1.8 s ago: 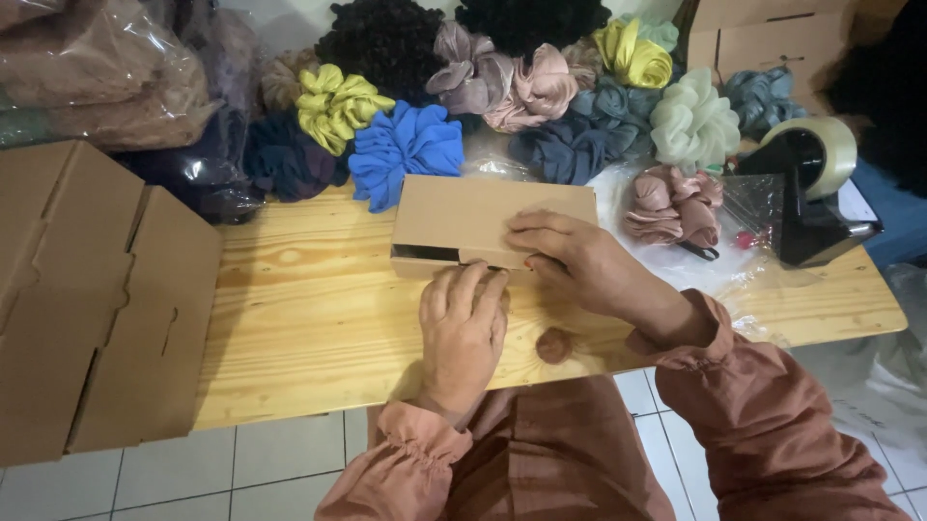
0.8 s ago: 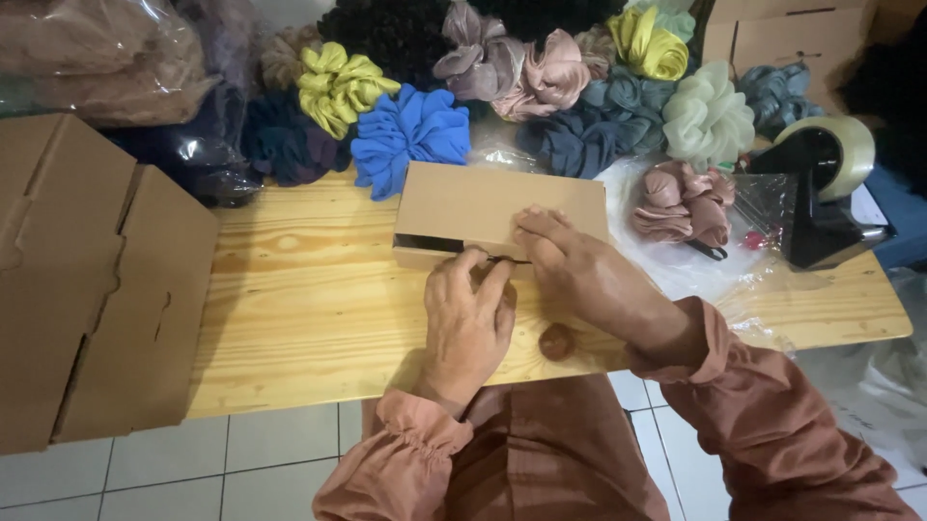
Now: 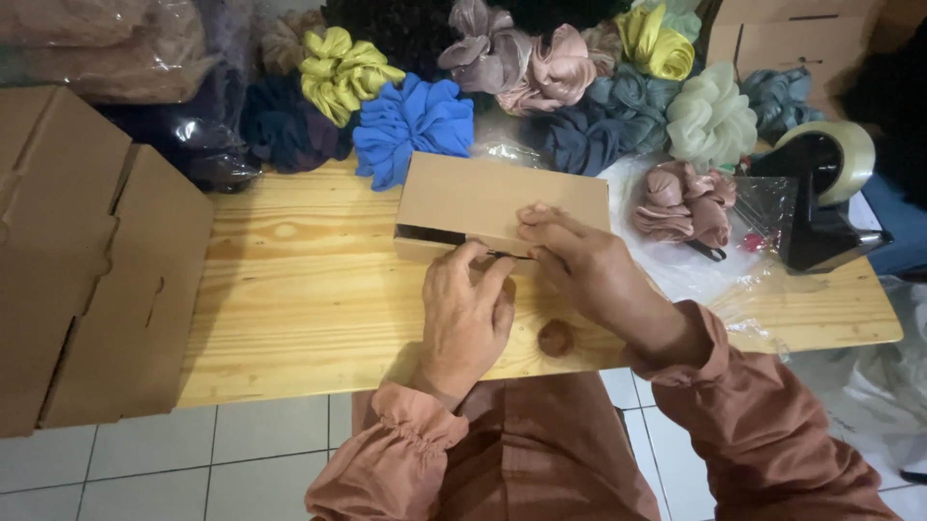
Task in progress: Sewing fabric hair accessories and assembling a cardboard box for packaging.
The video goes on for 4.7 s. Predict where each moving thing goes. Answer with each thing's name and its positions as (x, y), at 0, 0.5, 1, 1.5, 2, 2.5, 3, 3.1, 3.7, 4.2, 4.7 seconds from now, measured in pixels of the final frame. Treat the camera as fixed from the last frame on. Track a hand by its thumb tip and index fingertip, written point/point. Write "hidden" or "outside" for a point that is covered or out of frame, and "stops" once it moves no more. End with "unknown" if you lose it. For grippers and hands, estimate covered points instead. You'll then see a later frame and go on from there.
brown cardboard box: (501, 208) (503, 208) (496, 214) (483, 246) (529, 251) (534, 249) (535, 249) (534, 250) (533, 250) (528, 248) (527, 245)
left hand: (500, 293)/(510, 263) (477, 284)/(482, 251) (436, 255)/(424, 240) (419, 186)/(435, 136) (498, 152)/(503, 110) (506, 152)/(517, 111) (507, 149)/(515, 111) (508, 150)/(516, 112) (505, 154)/(514, 114) (486, 173)/(453, 140) (504, 184)/(447, 135)
right hand: (532, 248)/(520, 233) (531, 253)/(526, 238) (539, 271)/(518, 227) (513, 299)/(529, 206) (575, 263)/(556, 205) (569, 260)/(560, 205) (572, 266)/(561, 208) (571, 266)/(561, 208) (568, 266)/(555, 218) (563, 266)/(544, 219) (572, 257)/(563, 193)

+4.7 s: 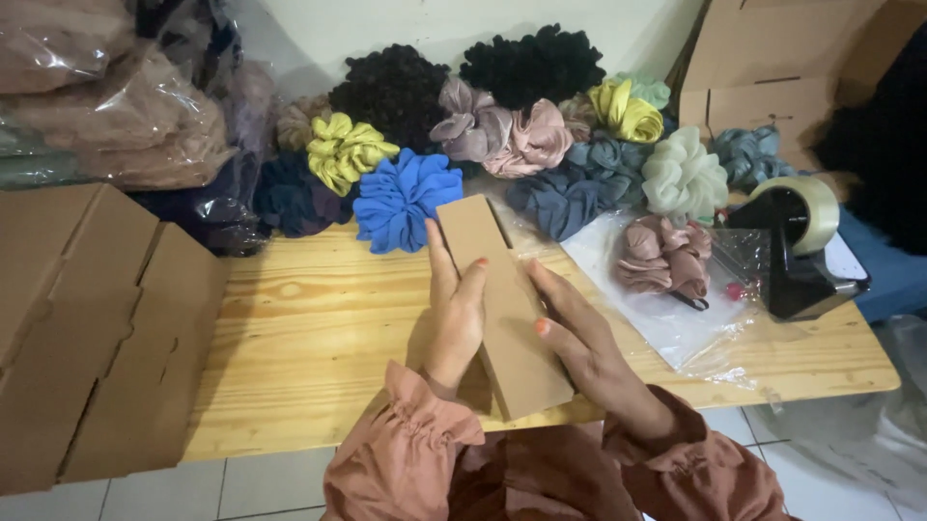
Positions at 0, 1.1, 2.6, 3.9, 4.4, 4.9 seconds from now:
brown cardboard box: (505, 310) (446, 328) (413, 396) hidden hidden (243, 339)
left hand: (483, 255)/(434, 212) (418, 309)/(398, 274) (297, 450)/(274, 397) unknown
right hand: (544, 321)/(535, 262) (463, 345)/(445, 291) (515, 345)/(488, 295) (483, 373)/(471, 350) (679, 300)/(680, 295) (725, 281)/(707, 282)

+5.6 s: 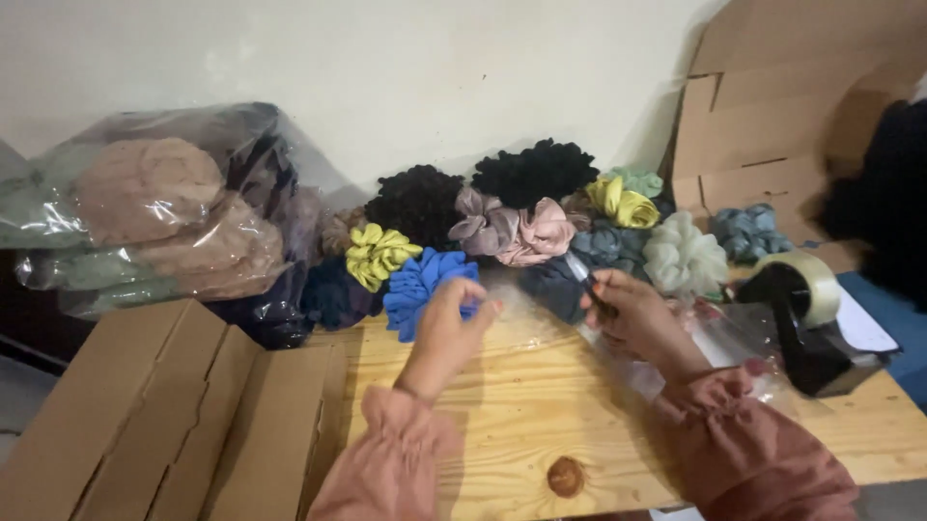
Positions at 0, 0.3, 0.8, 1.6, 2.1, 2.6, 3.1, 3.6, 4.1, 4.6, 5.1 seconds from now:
small black thread snips: (587, 282) (575, 294) (577, 296) hidden hidden (557, 303) (534, 308) stops
dark brown ruffled scrunchie bundle: (416, 207) (420, 200) (424, 196) (537, 312) (526, 301) (530, 309) (507, 296) stops
left hand: (496, 305)/(482, 295) (439, 231)/(413, 192) (408, 190)/(390, 184) (555, 323)/(529, 282) (501, 300)/(502, 288) (534, 313)/(522, 307) (526, 317)/(509, 280) (528, 321)/(517, 281) (524, 320)/(515, 280) (518, 317)/(514, 276) (518, 318)/(513, 272)
right hand: (598, 292)/(586, 284) (586, 301)/(574, 287) (586, 300)/(574, 288) (549, 300)/(554, 296) (555, 308)/(562, 282) (549, 313)/(548, 300) (536, 320)/(532, 331) (543, 321)/(531, 307) (542, 318)/(522, 311) (543, 314)/(529, 313) (538, 309)/(529, 322)

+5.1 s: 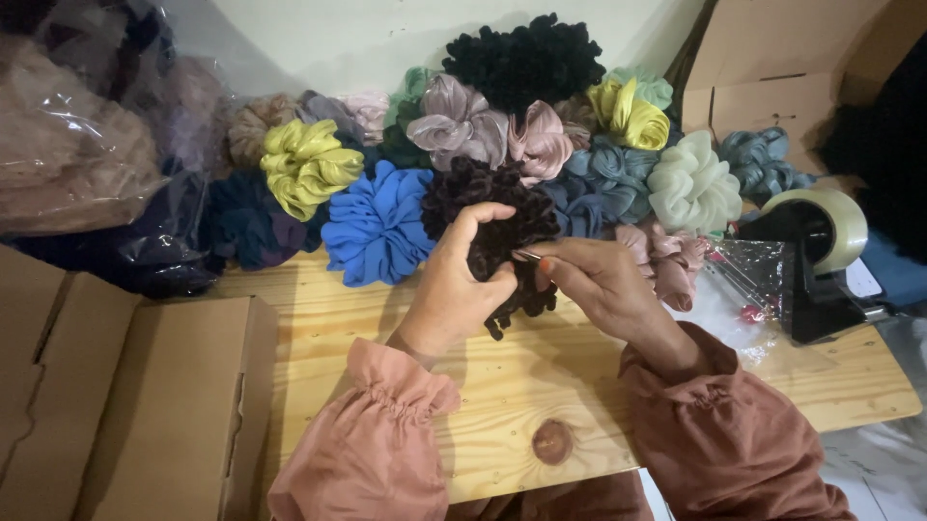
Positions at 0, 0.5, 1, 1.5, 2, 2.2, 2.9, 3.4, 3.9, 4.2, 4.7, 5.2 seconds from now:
small black thread snips: (530, 256) (528, 258) (530, 259) (539, 260) (503, 223) (506, 229) (526, 221) (529, 232) (532, 218) (526, 224) stops
dark brown ruffled scrunchie bundle: (490, 239) (490, 241) (491, 246) (481, 231) (478, 221) (475, 227) (481, 231) (486, 237) (486, 237) (489, 238) (484, 241) (493, 245)
left hand: (514, 268)/(511, 205) (514, 266)/(510, 203) (490, 256)/(505, 212) (480, 230)/(467, 217) (473, 241)/(466, 209) (470, 239)/(465, 222) (473, 225)/(445, 200) (476, 230)/(446, 177) (477, 247)/(495, 236) (486, 254)/(503, 248) (478, 226)/(450, 219) (495, 250)/(491, 235)
right hand: (543, 259)/(527, 274) (539, 263)/(522, 250) (542, 262)/(526, 249) (551, 266)/(532, 254) (520, 227)/(497, 221) (522, 230)/(499, 224) (543, 234)/(521, 220) (541, 238)/(520, 218) (549, 232)/(525, 217) stops

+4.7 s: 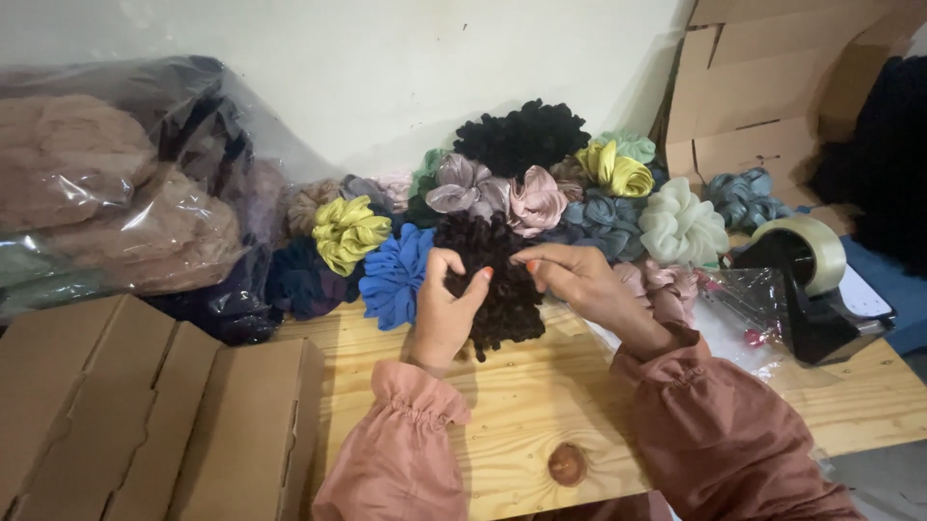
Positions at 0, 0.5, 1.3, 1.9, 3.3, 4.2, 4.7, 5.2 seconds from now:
left hand: (483, 269)/(460, 265) (499, 287)/(495, 275) (494, 286)/(478, 274) (478, 283)/(468, 262) (472, 284)/(474, 261) (491, 296)/(503, 293) (494, 286)/(492, 301) (503, 291)/(504, 265)

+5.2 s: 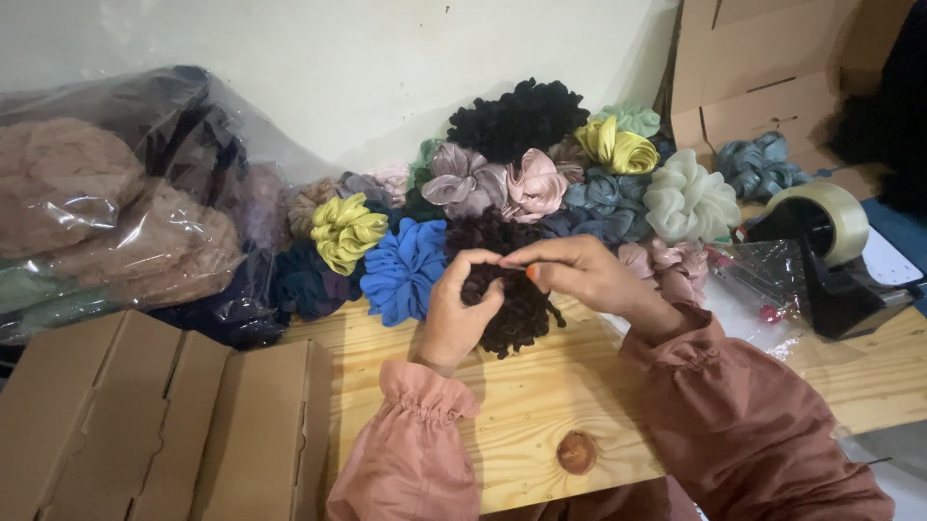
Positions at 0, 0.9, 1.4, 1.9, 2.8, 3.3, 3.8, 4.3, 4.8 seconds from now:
small black thread snips: (516, 266) (527, 250) (527, 255) (533, 247) (519, 276) (515, 264) (519, 255) (518, 258) (516, 268)
left hand: (502, 283)/(501, 257) (508, 284)/(504, 277) (501, 277)/(485, 281) (504, 278)/(459, 212) (487, 273)/(480, 289) (507, 286)/(486, 277) (489, 287)/(466, 228) (503, 292)/(488, 291) (491, 281)/(475, 287)
right hand: (533, 268)/(507, 258) (541, 253)/(520, 246) (540, 253)/(520, 249) (546, 251)/(520, 219) (539, 278)/(509, 266) (530, 264)/(507, 258) (535, 258)/(512, 251) (532, 263)/(511, 257) (528, 269)/(505, 262)

